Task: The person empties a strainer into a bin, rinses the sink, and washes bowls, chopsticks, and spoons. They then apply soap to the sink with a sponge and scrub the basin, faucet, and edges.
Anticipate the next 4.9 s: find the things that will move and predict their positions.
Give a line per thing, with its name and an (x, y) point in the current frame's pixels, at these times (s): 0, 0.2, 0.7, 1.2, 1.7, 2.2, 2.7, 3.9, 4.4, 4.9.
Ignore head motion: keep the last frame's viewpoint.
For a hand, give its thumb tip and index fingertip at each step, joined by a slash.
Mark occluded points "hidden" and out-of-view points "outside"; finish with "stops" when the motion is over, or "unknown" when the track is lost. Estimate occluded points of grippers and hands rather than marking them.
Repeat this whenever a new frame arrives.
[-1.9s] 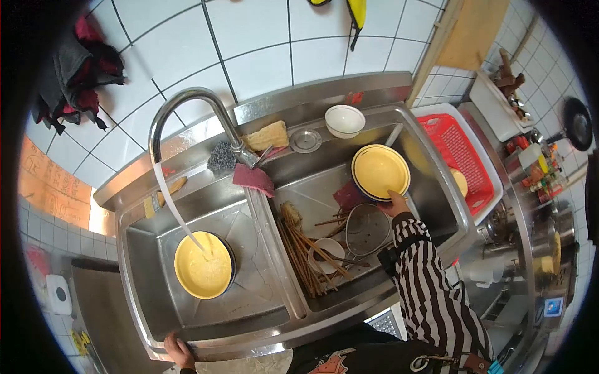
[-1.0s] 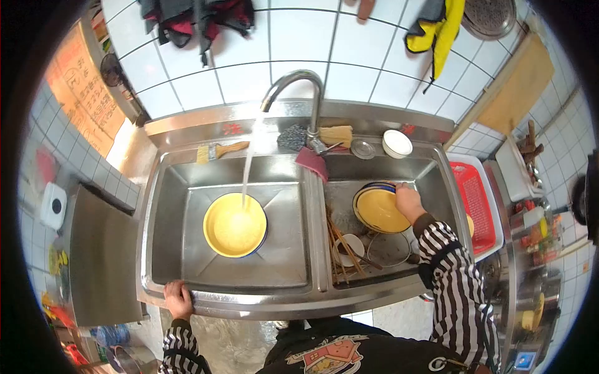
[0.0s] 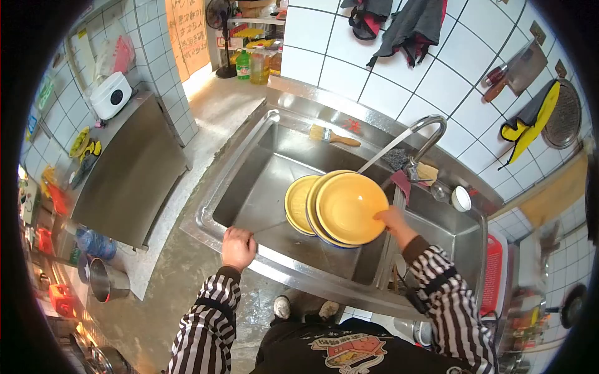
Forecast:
stack of yellow bowls: (349, 209) (328, 200) (320, 201) stops
large bundle of wooden chopsticks: (399, 257) (399, 257) (399, 257) (399, 257) (399, 257) (399, 257) (399, 257) (402, 256) (413, 202) (347, 238)
right hand: (375, 216)/(376, 213) (346, 216)/(347, 213) (330, 228)/(333, 222) (404, 208)/(402, 204) (434, 188)/(428, 191) (411, 174)/(415, 174) (418, 191)/(421, 189) (404, 249)/(401, 247) (422, 207)/(420, 198) (374, 217)/(370, 211)

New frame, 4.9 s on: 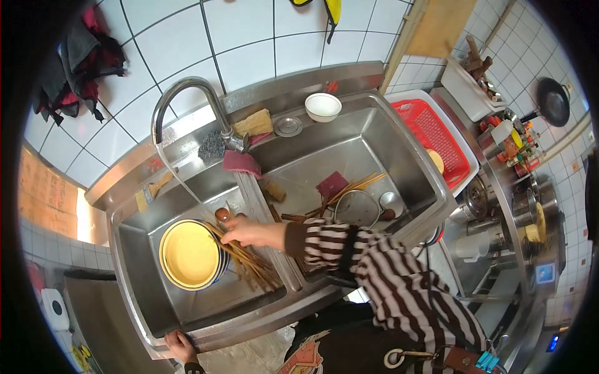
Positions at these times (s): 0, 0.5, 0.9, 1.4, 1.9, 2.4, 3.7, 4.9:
small bunch of wooden chopsticks: (354, 189) (352, 188) (352, 182) (308, 96) (259, 248) stops
small white bowl: (313, 236) (313, 236) (313, 236) (313, 236) (313, 236) (313, 236) (189, 306) (195, 304)
dark wooden spoons: hidden (297, 222) (297, 222) (297, 222) (297, 222) (303, 228) (198, 281) (250, 273)
left hand: (179, 334)/(180, 334) (179, 334)/(180, 333) (178, 333)/(180, 333) (177, 334)/(180, 333) (178, 334)/(180, 334) (178, 334)/(179, 332) (174, 335)/(157, 328) (175, 333)/(175, 329)
right hand: (224, 240)/(224, 230) (335, 201)/(333, 197) (338, 187)/(337, 186) (299, 80)/(295, 81) (262, 185)/(262, 183) (313, 241)/(304, 229) (193, 295)/(187, 287) (235, 241)/(235, 239)

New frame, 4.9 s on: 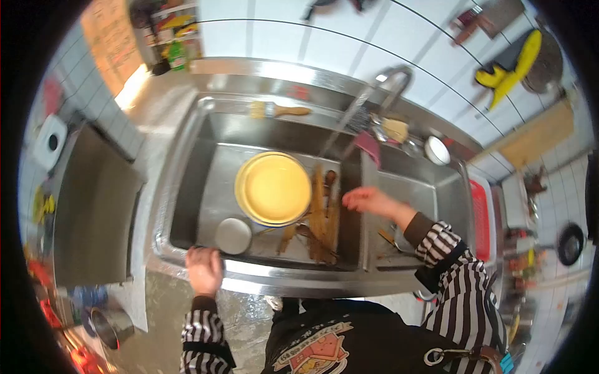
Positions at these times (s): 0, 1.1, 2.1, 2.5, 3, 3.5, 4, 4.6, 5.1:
wire strainer with wooden handle: hidden (399, 255) (391, 197) (336, 204) (325, 190) stops
brown wooden spoon: (380, 235) (380, 235) (380, 235) (380, 235) (380, 235) (380, 235) (362, 209) (388, 203) hidden
few wooden chopsticks: (353, 230) (353, 230) (353, 230) (353, 230) (353, 230) (353, 230) (353, 230) (388, 210) (336, 203)
right hand: (352, 204)/(347, 201) (391, 269)/(383, 265) (389, 253)/(388, 250) (337, 248)/(338, 248) (338, 214)/(329, 211) (397, 219)/(394, 215) (371, 214)/(369, 212) (386, 201)/(384, 200) (375, 188)/(383, 176)

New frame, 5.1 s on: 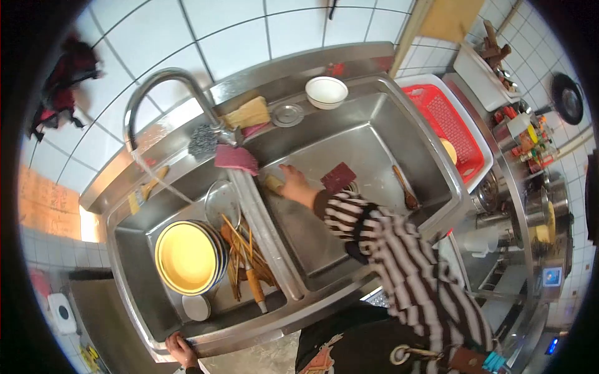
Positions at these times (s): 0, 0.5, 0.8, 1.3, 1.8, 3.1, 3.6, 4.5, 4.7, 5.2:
chrome gooseneck faucet: (170, 74) (170, 74) (170, 74) (170, 74) (170, 74) (208, 57) (227, 45) stops
small yellow sponge: (273, 184) (341, 190) (369, 170) (382, 178) (255, 271) (239, 274) stops
dark red scouring pad: (338, 178) (343, 178) (378, 167) (325, 198) (223, 256) (235, 254) stops
brown wooden spoon: (405, 189) (405, 189) (397, 195) (386, 203) (190, 247) hidden hidden hidden hidden hidden
white bowl with thin rim line: (327, 93) (327, 93) (327, 93) (327, 93) (327, 93) (327, 93) (327, 93) (339, 119) (312, 192) (188, 313)
left hand: (177, 338)/(179, 336) (174, 338)/(176, 335) (174, 339)/(175, 337) (177, 337)/(178, 335) (178, 338)/(178, 335) (177, 339)/(177, 336) (177, 339)/(177, 336) (177, 338)/(177, 336) (176, 339)/(176, 336) (176, 340)/(162, 333)
right hand: (278, 187)/(281, 166) (340, 186)/(338, 183) (373, 176)/(373, 169) (383, 182)/(383, 175) (246, 261)/(240, 256) (200, 70)/(173, 50) (243, 47)/(231, 39) (356, 128)/(353, 131) (332, 184)/(330, 187) (198, 311)/(203, 311)

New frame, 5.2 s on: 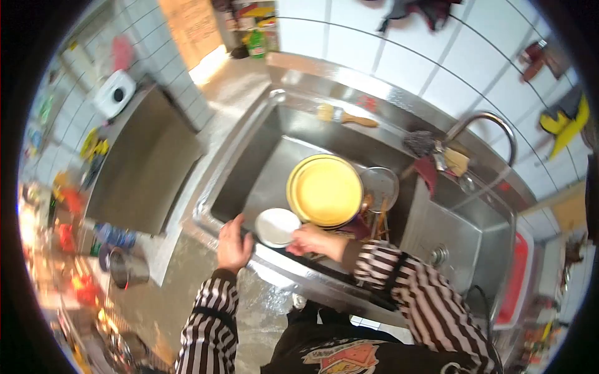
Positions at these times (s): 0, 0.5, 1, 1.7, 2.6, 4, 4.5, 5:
pink scouring cloth: (426, 172) (426, 172) (423, 180) hidden (442, 151) stops
long yellow loofah sponge: (456, 161) (456, 161) (456, 161) hidden (457, 166) (440, 218) stops
left hand: (248, 236)/(242, 218) (247, 238)/(247, 224) (247, 237)/(249, 228) (248, 238)/(249, 233) stops
right hand: (290, 234)/(288, 238) (322, 222)/(318, 218) (426, 191)/(429, 188) (434, 132)/(435, 134) (456, 167)/(462, 163) (454, 182)/(458, 179) (440, 169)/(451, 162) (437, 166)/(445, 159)

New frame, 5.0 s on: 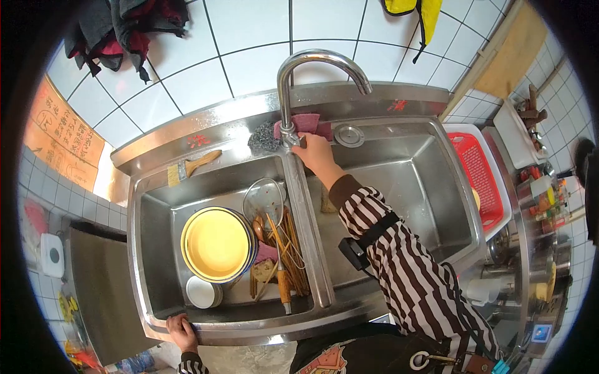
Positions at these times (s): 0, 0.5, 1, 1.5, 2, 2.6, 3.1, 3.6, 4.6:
long yellow loofah sponge: (328, 201) (328, 201) (320, 213) (364, 220) (403, 214) (319, 331) (231, 343) (218, 317) (243, 365)
left hand: (184, 320)/(185, 319) (183, 321)/(185, 319) (184, 321)/(185, 318) (182, 320)/(184, 319) (181, 320)/(183, 317) (175, 355)/(174, 348) (234, 343)/(227, 337) (226, 316)/(217, 310) outside/(234, 359)
right hand: (293, 149)/(300, 134) (308, 155)/(316, 142) (321, 216)/(320, 211) (372, 227)/(367, 221) (397, 222)/(400, 217) (337, 325)/(329, 310) (225, 330)/(220, 326) (197, 292)/(200, 279) (245, 368)/(242, 357)

